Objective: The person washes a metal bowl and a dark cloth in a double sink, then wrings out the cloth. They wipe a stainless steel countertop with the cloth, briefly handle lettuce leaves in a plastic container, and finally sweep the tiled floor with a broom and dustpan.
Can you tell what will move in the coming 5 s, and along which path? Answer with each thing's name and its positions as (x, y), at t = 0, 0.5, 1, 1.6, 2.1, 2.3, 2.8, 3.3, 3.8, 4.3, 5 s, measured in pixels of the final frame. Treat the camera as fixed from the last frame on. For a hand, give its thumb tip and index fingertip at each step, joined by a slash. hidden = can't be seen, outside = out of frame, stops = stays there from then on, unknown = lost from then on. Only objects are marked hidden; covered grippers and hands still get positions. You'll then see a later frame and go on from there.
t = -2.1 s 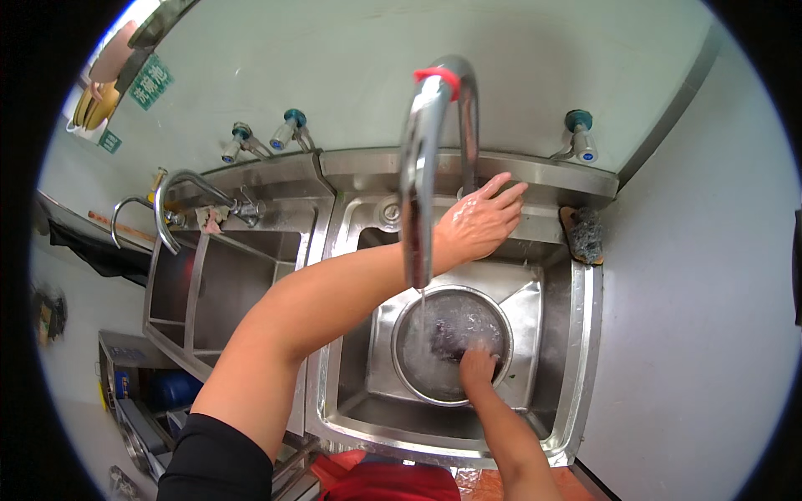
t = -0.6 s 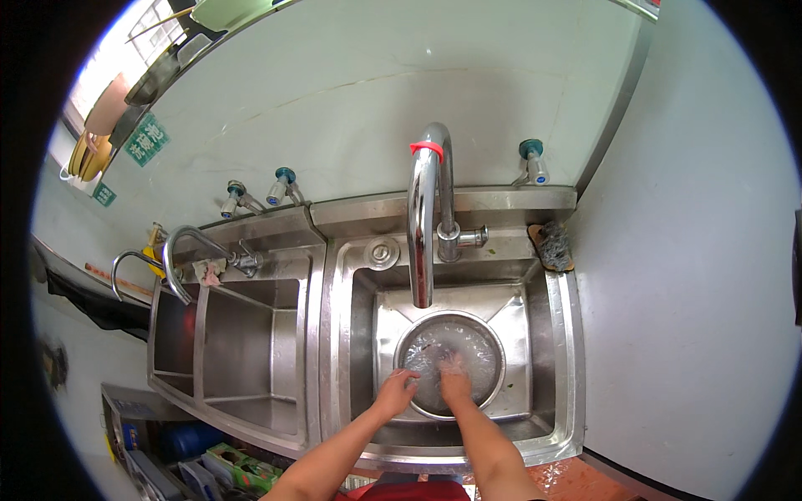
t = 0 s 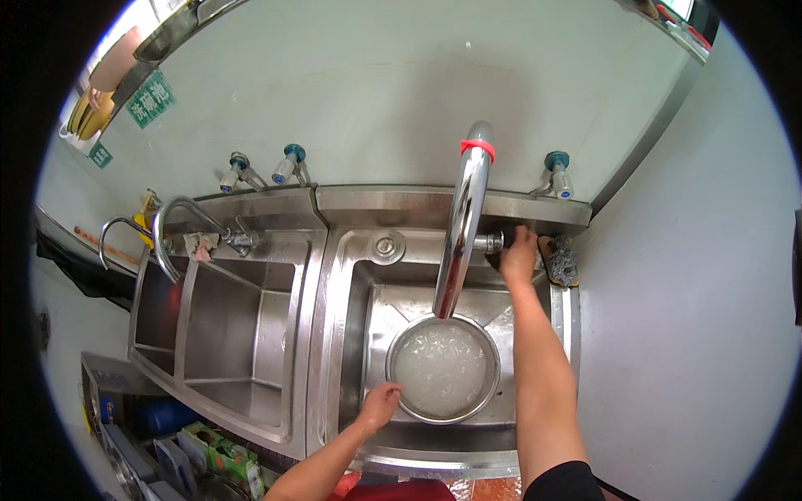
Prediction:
dark brown cloth: (504, 248) (441, 352) (426, 374) (449, 370) (433, 351) (430, 363) (454, 369) (456, 361) (453, 406) (449, 374) (377, 376)
left hand: (395, 396)/(399, 390) (414, 366)/(408, 360) (424, 348)/(430, 357) (446, 355)/(448, 363) (438, 349)/(449, 350) (448, 364)/(449, 368) (471, 378)/(470, 385) (453, 376)/(447, 361) (459, 395)/(464, 411) (448, 386)/(439, 383) (384, 389)/(375, 374)
right hand: (506, 244)/(517, 225) (448, 364)/(454, 343) (422, 379)/(435, 361) (449, 365)/(446, 359) (440, 372)/(439, 359) (479, 374)/(476, 360) (444, 347)/(447, 344) (473, 328)/(465, 336) (449, 379)/(449, 373) (448, 351)/(450, 352) (487, 390)/(497, 382)

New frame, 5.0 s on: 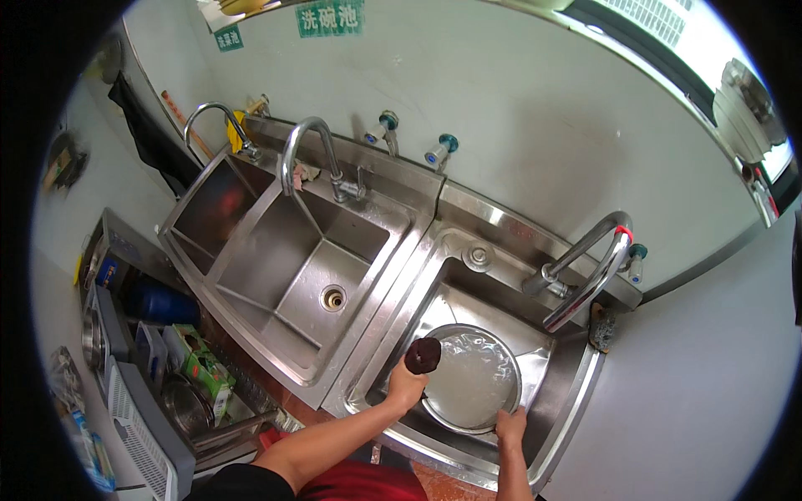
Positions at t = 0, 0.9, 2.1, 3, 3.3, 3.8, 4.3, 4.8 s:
round stainless steel bowl: (467, 377) (405, 314) (509, 405) (590, 406) (563, 411) (541, 399) (511, 371) (500, 370)
dark brown cloth: (421, 358) (330, 280) (250, 471) (267, 493) (269, 483) (268, 401) (424, 371) (425, 419)
left hand: (422, 372)/(420, 356) (344, 304)/(343, 282) (258, 482)/(255, 475) outside/(275, 495) (279, 493)/(275, 484) (276, 416)/(275, 407) (415, 393)/(408, 365) (444, 398)/(443, 398)
right hand: (500, 410)/(509, 407) (460, 340)/(457, 342) (558, 411)/(562, 411) (635, 414)/(636, 406) (607, 419)/(612, 413) (586, 418)/(590, 426) (536, 415)/(535, 418) (529, 419)/(526, 418)

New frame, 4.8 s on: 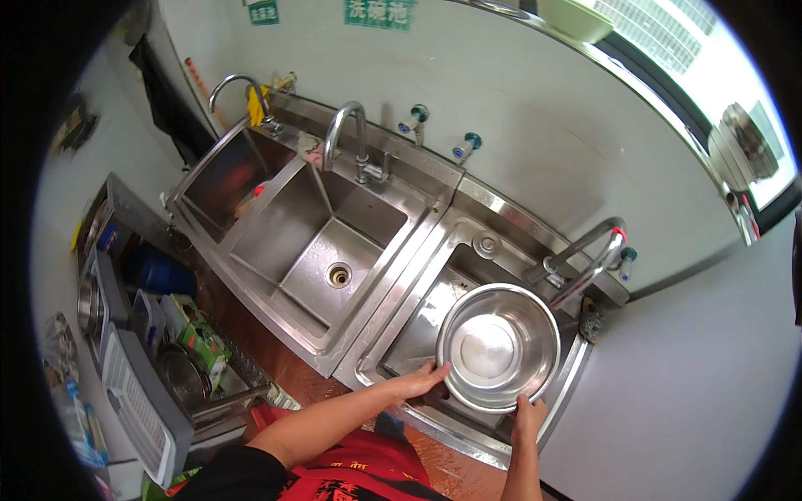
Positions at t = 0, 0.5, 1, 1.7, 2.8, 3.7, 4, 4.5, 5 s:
round stainless steel bowl: (497, 348) (482, 346) (495, 345) (513, 353) (486, 281) (481, 316) (490, 337) (492, 333) (484, 327)
dark brown cloth: (429, 391) (425, 399) (442, 399) (460, 404) (423, 319) (425, 357) (442, 377) (448, 386) (441, 371)
left hand: (449, 370)/(444, 372) (442, 380)/(440, 390) (459, 379)/(454, 388) (480, 381)/(478, 392) (438, 302)/(437, 313) (445, 339)/(440, 350) (453, 355)/(443, 362) (459, 360)/(447, 375) (450, 348)/(442, 358)
right hand: (521, 396)/(519, 396) (570, 300)/(577, 298) (577, 284)/(575, 282) (565, 339)/(569, 325) (556, 260)/(557, 250) (581, 310)/(582, 308) (497, 320)/(502, 314) (384, 228)/(392, 214) (525, 337)/(524, 335)

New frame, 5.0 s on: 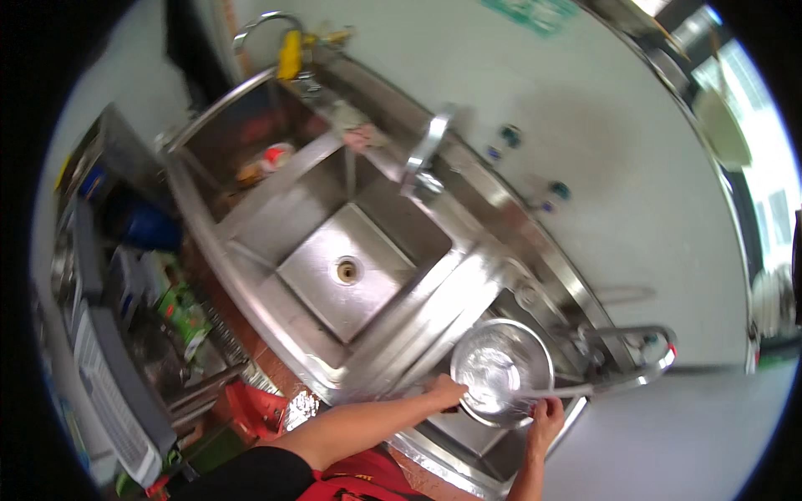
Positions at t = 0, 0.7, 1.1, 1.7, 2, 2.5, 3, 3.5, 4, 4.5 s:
round stainless steel bowl: (501, 372) (497, 384) (475, 394) (311, 245) (342, 247) (369, 251) (470, 390) (496, 451) (511, 418) (493, 412)
dark brown cloth: (450, 407) (440, 414) (397, 417) (193, 301) (207, 289) (218, 262) (251, 267) (324, 322) (393, 398) (465, 456)
chrome faucet handle: (594, 358) (583, 342) (591, 353) stops
left hand: (464, 388)/(452, 392) (455, 398)/(440, 403) (421, 394)/(408, 404) (194, 274)/(209, 293) (208, 264)/(220, 282) (216, 238)/(232, 250) (258, 247)/(272, 251) (334, 316)/(338, 297) (404, 408)/(402, 384) (467, 463)/(467, 450)
right hand: (543, 396)/(542, 392) (579, 345)/(588, 339) (479, 454)/(476, 440) (328, 260)/(339, 254) (344, 247)/(354, 248) (387, 300)/(392, 293) (467, 442)/(478, 444) (473, 491)/(477, 492) (481, 449)/(485, 449) (463, 434)/(475, 416)

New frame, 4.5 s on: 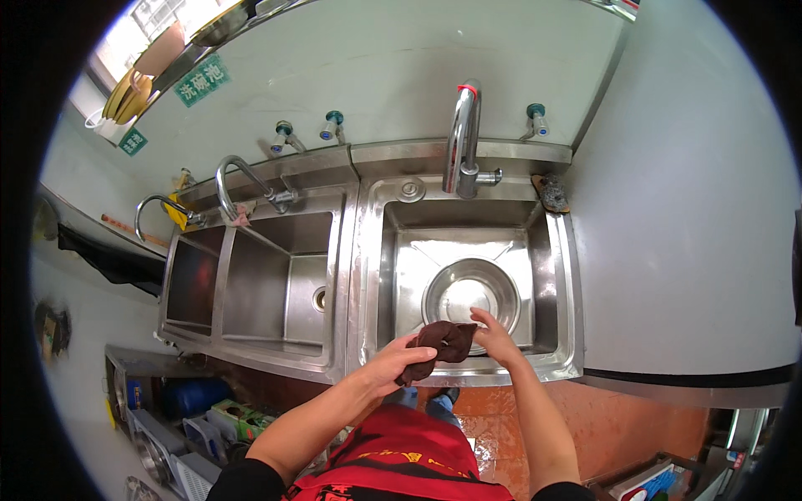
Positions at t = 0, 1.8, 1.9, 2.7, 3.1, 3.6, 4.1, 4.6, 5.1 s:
dark brown cloth: (439, 346) (401, 249) (403, 250) (616, 475) outside outside outside (694, 493) outside
left hand: (436, 349)/(445, 340) (391, 283)/(386, 278) (395, 283)/(392, 274) (616, 459)/(622, 455) outside outside outside (711, 477)/(707, 478) outside
right hand: (470, 336)/(472, 313) (406, 245)/(405, 253) (405, 243)/(406, 251) (605, 490)/(621, 485) outside/(632, 500) outside outside outside outside

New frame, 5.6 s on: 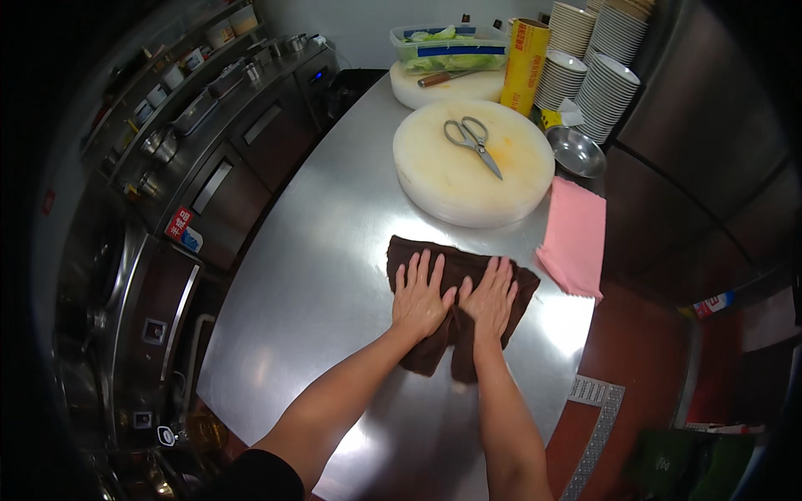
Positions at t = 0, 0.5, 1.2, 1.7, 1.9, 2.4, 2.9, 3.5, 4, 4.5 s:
dark brown cloth: (456, 298) (437, 282) (536, 336) (484, 481) (454, 489) (252, 371) (313, 344) (424, 497) (391, 357) (249, 360)
left hand: (450, 293)/(437, 260) (434, 283)/(427, 254) (549, 339)/(563, 316) outside/(493, 484) outside/(444, 488) (239, 386)/(229, 365) (316, 348)/(303, 319) outside/(427, 490) (193, 377)/(192, 367) (206, 320)/(210, 314)
right hand: (467, 282)/(495, 260) (446, 266)/(468, 243) (564, 332)/(590, 327) outside/(515, 500) (449, 497)/outside (234, 373)/(243, 349) (322, 336)/(340, 312) (438, 496)/(468, 499) (387, 315)/(416, 311) (232, 341)/(244, 322)

